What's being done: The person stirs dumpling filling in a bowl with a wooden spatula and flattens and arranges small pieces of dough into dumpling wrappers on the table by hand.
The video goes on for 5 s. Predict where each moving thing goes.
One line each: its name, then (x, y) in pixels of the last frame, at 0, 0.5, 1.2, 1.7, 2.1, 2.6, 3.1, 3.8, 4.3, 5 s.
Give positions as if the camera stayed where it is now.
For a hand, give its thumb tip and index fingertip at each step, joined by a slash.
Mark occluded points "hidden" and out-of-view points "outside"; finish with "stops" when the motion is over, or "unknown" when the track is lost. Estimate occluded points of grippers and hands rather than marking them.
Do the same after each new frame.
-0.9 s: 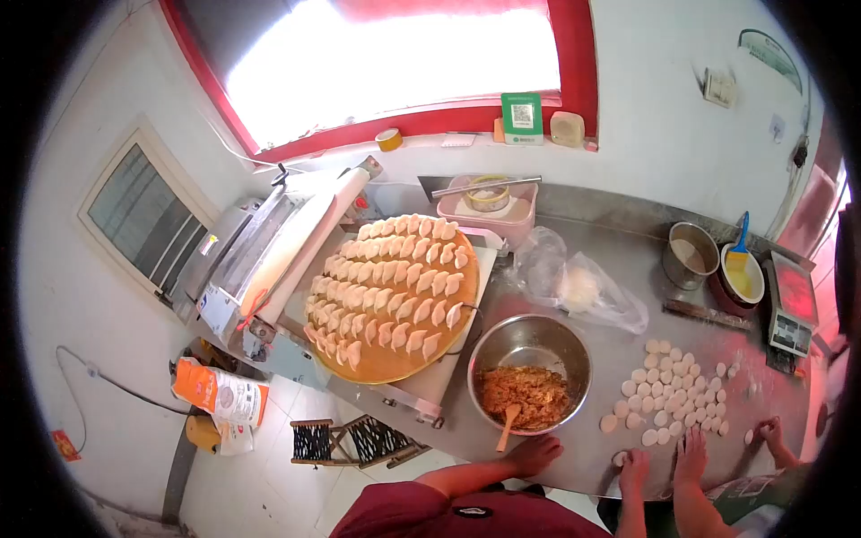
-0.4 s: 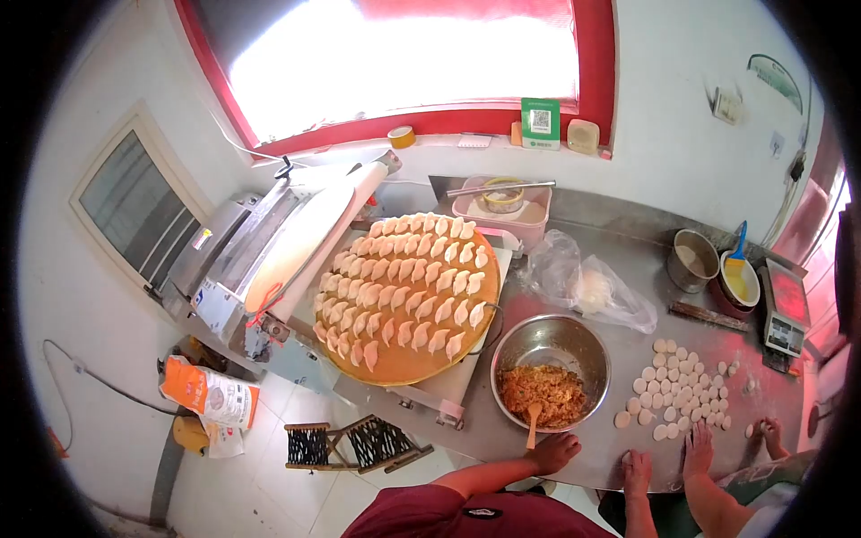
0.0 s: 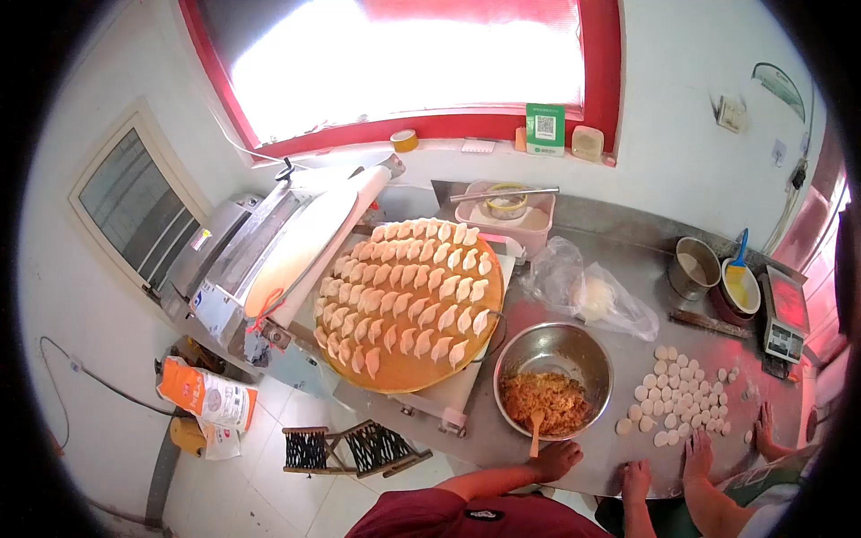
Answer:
small dough piece: hidden hidden hidden (724, 371) (724, 371) (710, 363) (642, 423) (633, 439) stops
small dough piece: hidden hidden hidden (746, 371) (735, 361) (722, 351) (646, 426) (636, 455) (632, 462) hidden
right hand: (624, 474)/(629, 462) (635, 445)/(652, 430) (634, 453)/(640, 453) (685, 395)/(692, 393) (731, 366)/(744, 363) (712, 358)/(716, 351) (638, 429)/(644, 422) (630, 457)/(637, 458) (622, 466)/(634, 461) (632, 434)/(653, 423)

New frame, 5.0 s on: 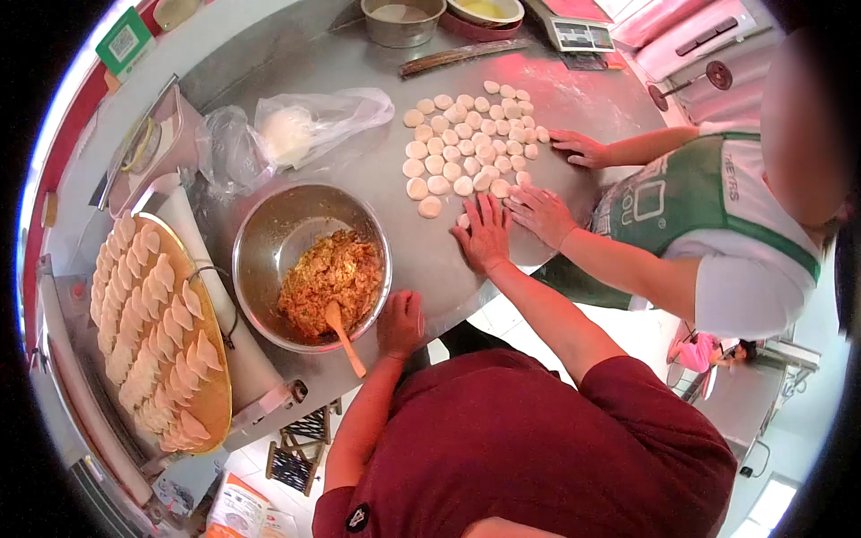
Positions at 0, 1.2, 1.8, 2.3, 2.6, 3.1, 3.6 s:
small dough piece: (463, 221) hidden (481, 250) hidden hidden hidden hidden
right hand: (455, 230)/(470, 201) (469, 244)/(474, 219) (480, 246)/(486, 226) (420, 239)/(407, 216) (420, 212)/(411, 183) (457, 284)/(451, 250) (459, 282)/(456, 250)

